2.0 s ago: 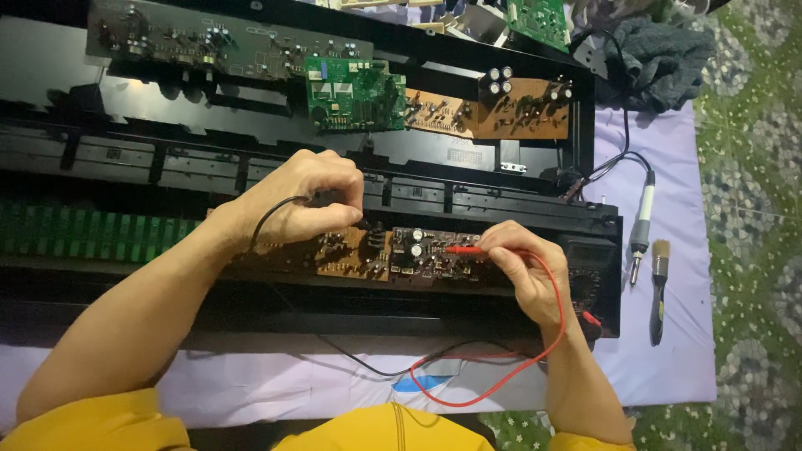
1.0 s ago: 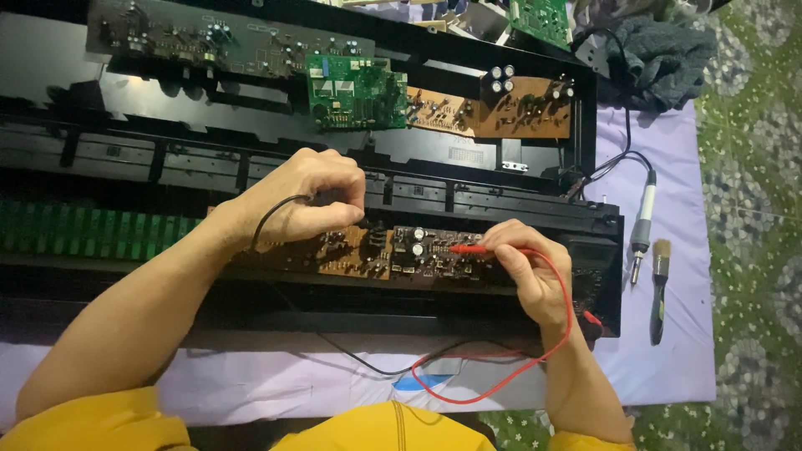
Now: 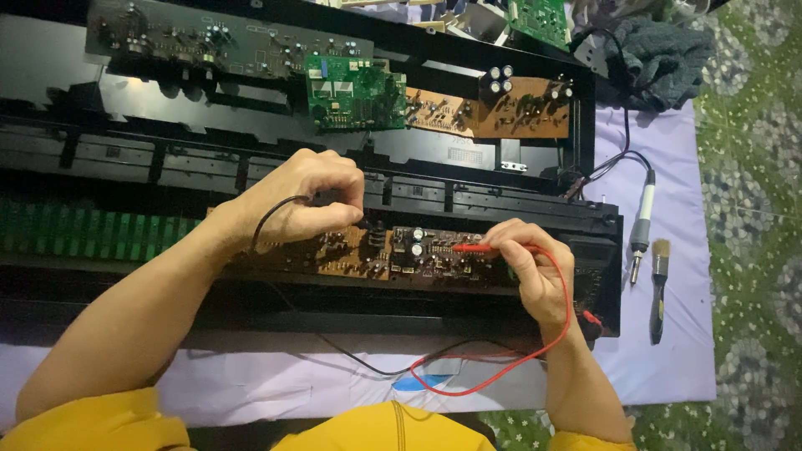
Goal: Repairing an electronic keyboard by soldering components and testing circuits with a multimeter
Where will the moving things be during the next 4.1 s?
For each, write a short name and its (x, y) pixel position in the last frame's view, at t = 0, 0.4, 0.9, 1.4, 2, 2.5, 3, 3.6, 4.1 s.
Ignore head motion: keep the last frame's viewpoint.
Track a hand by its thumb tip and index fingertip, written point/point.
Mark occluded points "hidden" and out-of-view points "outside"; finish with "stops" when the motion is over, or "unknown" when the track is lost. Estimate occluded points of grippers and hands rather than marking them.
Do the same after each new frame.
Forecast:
right hand: (504, 239)/(490, 250) (504, 239)/(492, 252) (507, 236)/(496, 251) (502, 238)/(493, 252) (488, 243)/(483, 246) (491, 245)/(487, 248) (499, 242)/(493, 245) (489, 243)/(486, 246) (491, 244)/(487, 248)

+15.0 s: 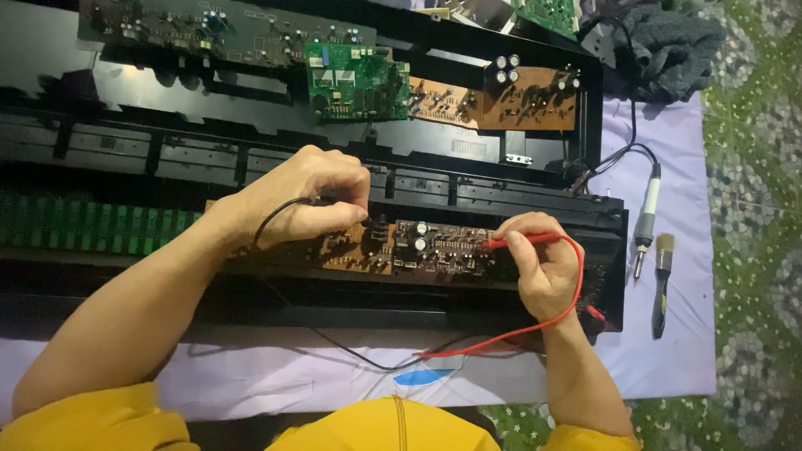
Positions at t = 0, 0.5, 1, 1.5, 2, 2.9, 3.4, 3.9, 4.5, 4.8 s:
red multimeter probe: (505, 242) (510, 242) (510, 242) (512, 242) (510, 242) (491, 243) (490, 242) (489, 241) (491, 245) (485, 248)
black multimeter probe: (345, 204) (344, 205) (345, 205) (345, 206) (345, 206) (355, 222) stops
left hand: (364, 216)/(354, 221) (364, 216)/(353, 222) (366, 218)/(353, 222) (365, 219)/(356, 225) (363, 220)/(355, 224) (381, 241)/(371, 239) stops
right hand: (513, 235)/(508, 244) (517, 232)/(513, 243) (515, 233)/(512, 242) (519, 232)/(515, 244) (518, 231)/(513, 242) (500, 243)/(496, 245) (499, 242)/(494, 243) (499, 242)/(492, 245) (501, 245)/(493, 250) (496, 248)/(488, 251)

